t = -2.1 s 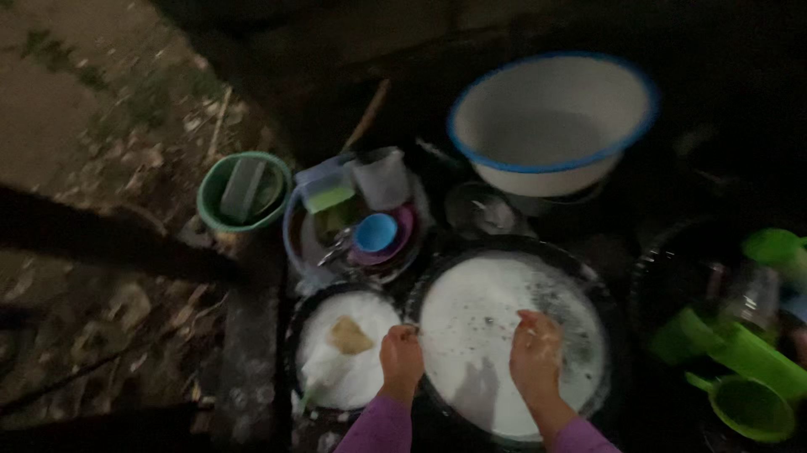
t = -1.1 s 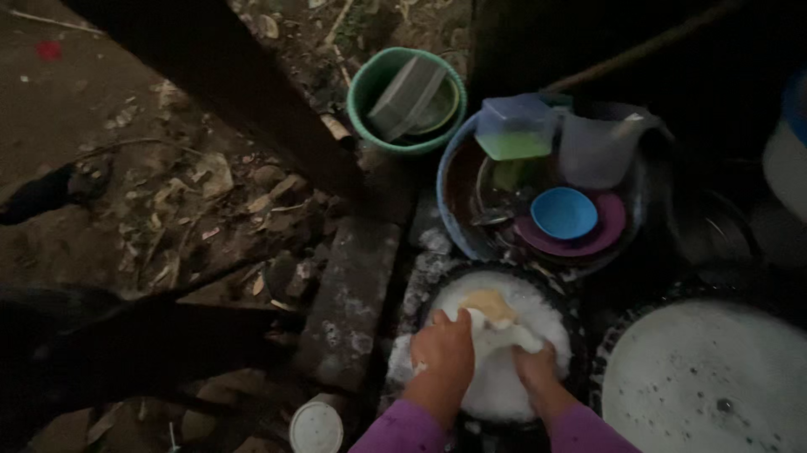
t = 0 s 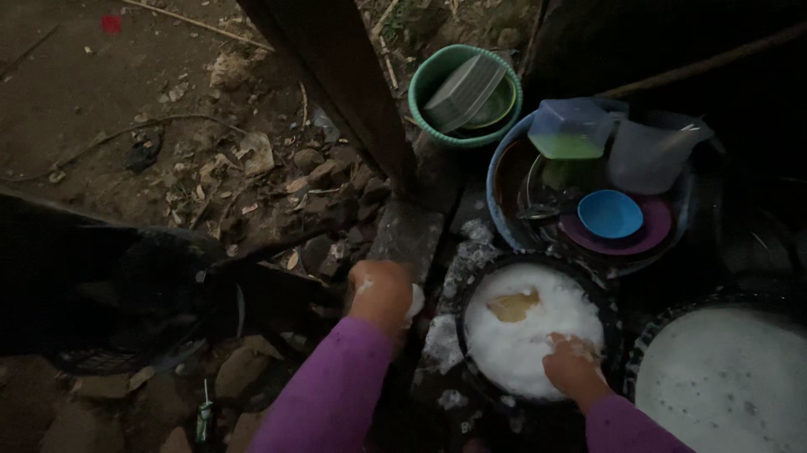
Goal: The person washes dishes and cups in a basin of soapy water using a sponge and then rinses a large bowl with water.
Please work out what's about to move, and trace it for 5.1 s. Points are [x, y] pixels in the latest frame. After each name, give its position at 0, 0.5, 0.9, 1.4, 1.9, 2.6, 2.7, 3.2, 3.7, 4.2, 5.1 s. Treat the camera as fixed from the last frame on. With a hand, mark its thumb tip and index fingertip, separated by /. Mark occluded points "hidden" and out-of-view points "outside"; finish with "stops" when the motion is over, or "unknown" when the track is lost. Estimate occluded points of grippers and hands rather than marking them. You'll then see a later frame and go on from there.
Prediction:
white soap bottle with green pump: [414, 301] [397, 305] [353, 304] [387, 301] [391, 307] [392, 286] stops
yellow-brown sponge: [512, 306] [512, 306] [529, 312] [551, 321] [572, 330] [539, 311] [533, 308] [512, 296] [531, 321] [523, 306] [572, 309]
left hand: [394, 314]/[389, 286] [368, 313]/[367, 304] [391, 314]/[375, 274] [376, 300]/[371, 287] [379, 297]/[362, 273] [525, 360]/[530, 344] [520, 353]/[523, 342] [517, 337]/[513, 336] [526, 336]/[517, 319] [526, 317]/[519, 309] [582, 333]/[576, 304]
right hand: [550, 354]/[552, 335] [526, 350]/[517, 319] [541, 342]/[535, 314] [542, 323]/[550, 300] [564, 342]/[573, 326] [540, 353]/[557, 346] [535, 355]/[550, 349] [536, 326]/[545, 329] [537, 327]/[511, 324] [536, 337]/[521, 333] [590, 308]/[565, 301]

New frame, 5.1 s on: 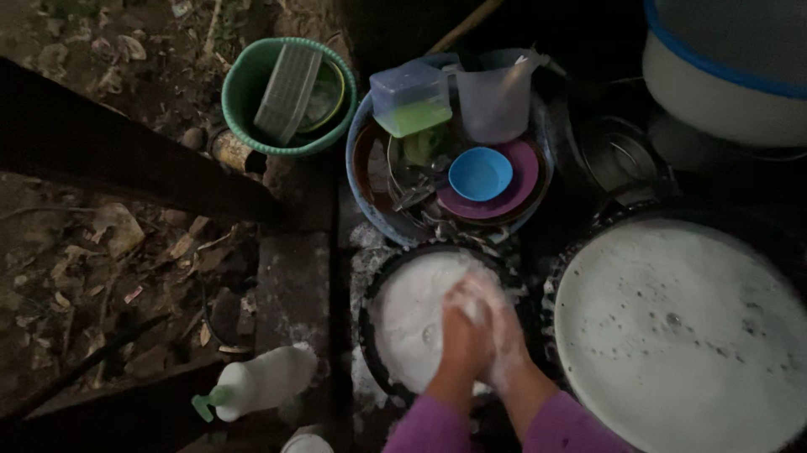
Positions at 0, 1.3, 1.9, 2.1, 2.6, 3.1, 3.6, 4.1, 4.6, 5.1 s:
yellow-brown sponge: [467, 302] hidden hidden hidden hidden hidden hidden hidden [431, 311] [447, 298]
small green plastic lid: [427, 143] [427, 143] [427, 143] [427, 143] [427, 143] [427, 143] [406, 137] [436, 253] hidden hidden
left hand: [494, 313]/[477, 284] [506, 325]/[499, 299] [460, 335]/[449, 319] [462, 341]/[441, 318] [445, 355]/[432, 355] [452, 369]/[444, 368] [469, 365]/[461, 364] [477, 365]/[467, 362] [452, 310]/[438, 308] [460, 304]/[453, 305]
right hand: [489, 284]/[469, 283] [505, 276]/[493, 272] [644, 323]/[658, 316] [644, 320]/[656, 315] outside [593, 207]/[592, 180] [408, 167]/[400, 144] [446, 261]/[449, 239] [457, 309]/[443, 305] [454, 292]/[442, 289]

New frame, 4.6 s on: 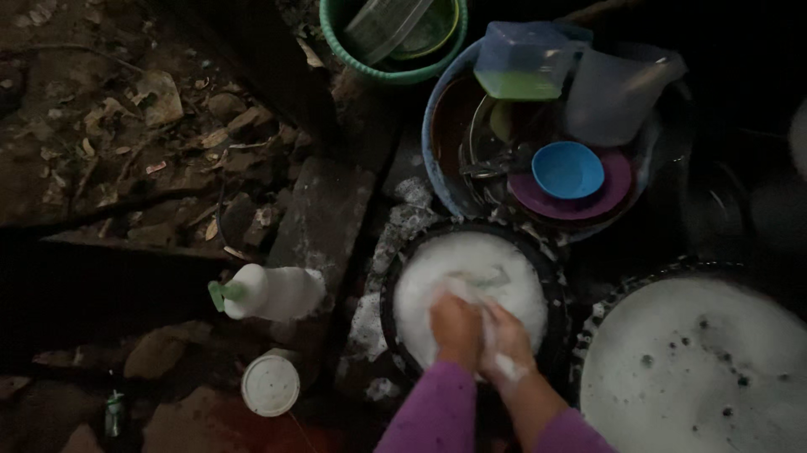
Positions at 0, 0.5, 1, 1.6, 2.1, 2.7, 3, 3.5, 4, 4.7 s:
yellow-brown sponge: [456, 289] [481, 284] [498, 299] hidden hidden hidden hidden hidden hidden [461, 292]
small green plastic lid: hidden hidden hidden hidden hidden [522, 324] [695, 326] hidden hidden [737, 368]
pale yellow round lid: [502, 121] [502, 121] [502, 121] [502, 121] [502, 121] [502, 121] [502, 121] [489, 104] [484, 114] hidden
left hand: [478, 298]/[463, 290] [492, 296]/[482, 294] [499, 324]/[506, 293] [515, 310]/[505, 274] [457, 328]/[459, 307] [454, 341]/[455, 332] [454, 346]/[454, 340] [469, 352]/[469, 351] [480, 341]/[476, 339] [482, 286]/[468, 281]
right hand: [489, 300]/[473, 290] [495, 283]/[480, 274] [515, 266]/[486, 261] [506, 271]/[479, 264] [485, 318]/[492, 292] [522, 278]/[515, 276] [664, 295]/[693, 279] [490, 118]/[492, 114] [487, 99]/[500, 98] [488, 292]/[453, 285]

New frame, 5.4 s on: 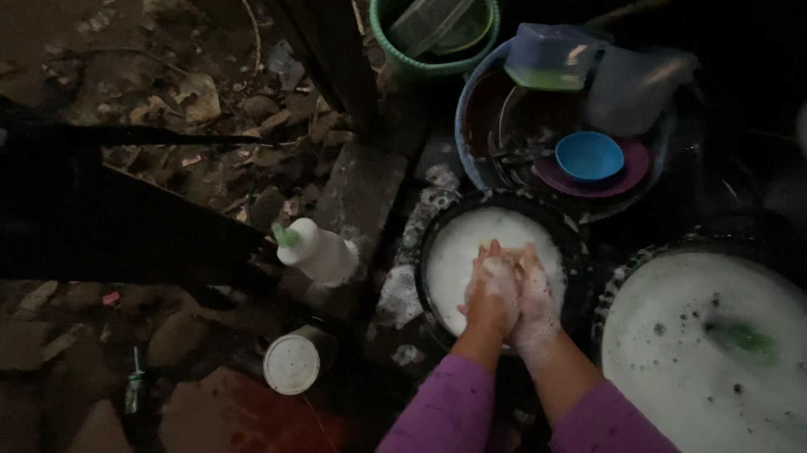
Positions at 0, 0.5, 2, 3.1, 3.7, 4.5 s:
yellow-brown sponge: [510, 275] [527, 276] hidden [473, 262] stops
small green plastic lid: [749, 340] [749, 340] [749, 340] hidden hidden outside
pale yellow round lid: hidden [551, 263] [553, 280] hidden outside hidden
left hand: [520, 276]/[510, 256] [534, 282]/[529, 252] [548, 258]/[544, 262] [663, 373]/[659, 352] outside/[792, 404] outside
right hand: [535, 256]/[503, 250] [584, 241]/[543, 225] [570, 251]/[559, 270] [678, 395]/[691, 377] outside outside

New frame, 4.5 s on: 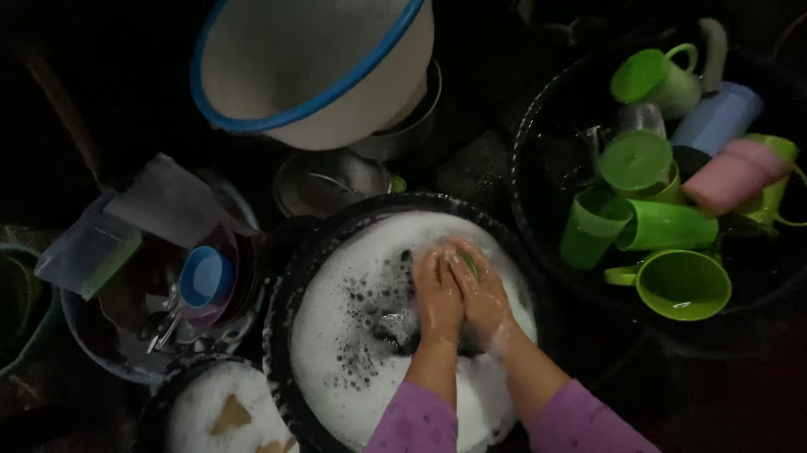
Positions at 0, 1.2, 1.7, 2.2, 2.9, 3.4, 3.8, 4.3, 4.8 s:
yellow-brown sponge: [233, 416] hidden hidden hidden [299, 375] [302, 382] [305, 387] [291, 394] [312, 365]
small blue plastic bowl: [203, 276] [203, 276] [231, 262] [201, 284] hidden hidden [270, 394] [289, 388] [277, 382]
left hand: [445, 254]/[438, 244] [269, 416]/[258, 407] [323, 408]/[321, 403] [309, 398]/[311, 395] [292, 374]/[305, 367] [320, 377]/[321, 380] [310, 387]/[312, 388] [300, 401]/[299, 395] [329, 374]/[325, 366]
right hand: [454, 255]/[448, 240] [271, 317]/[255, 297] [260, 285]/[260, 268] [187, 253]/[226, 253] [300, 371]/[315, 350] [282, 372]/[294, 376] [266, 363]/[270, 376] [281, 360]/[291, 364] [277, 352]/[280, 373]

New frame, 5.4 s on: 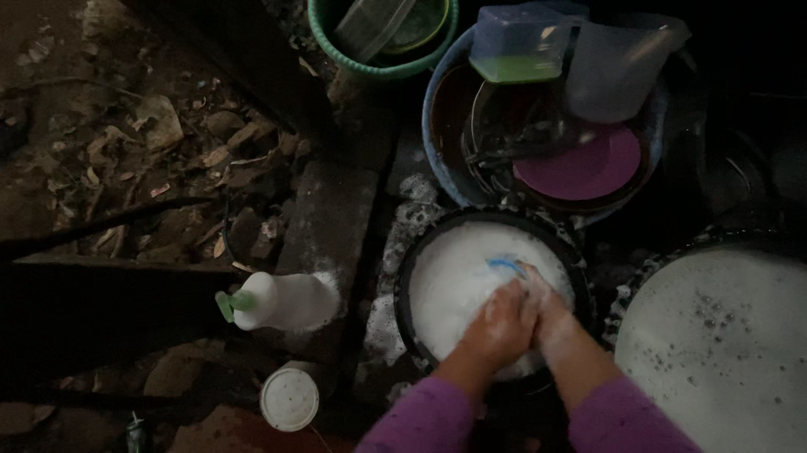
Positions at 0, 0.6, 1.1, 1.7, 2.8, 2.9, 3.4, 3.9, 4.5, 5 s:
yellow-brown sponge: [489, 282] [477, 280] [504, 250] [453, 254] [490, 248] [493, 247] [491, 246] [467, 310] stops
small blue plastic bowl: [507, 268] [525, 275] [533, 269] [512, 279] hidden hidden [513, 256] [710, 317] [797, 333] outside
left hand: [538, 298]/[522, 290] [475, 275]/[470, 267] [539, 281]/[514, 258] [477, 254]/[458, 248] [520, 284]/[524, 265] [523, 282]/[527, 262] [533, 285]/[536, 262] [670, 340]/[689, 311] [656, 358]/[633, 314] outside
right hand: [519, 262]/[492, 269] [559, 250]/[533, 247] [557, 250]/[524, 240] [546, 254]/[520, 253] [523, 273]/[492, 275] [535, 267]/[498, 265] [540, 257]/[527, 257] [699, 311]/[701, 322] [661, 375]/[679, 358] outside

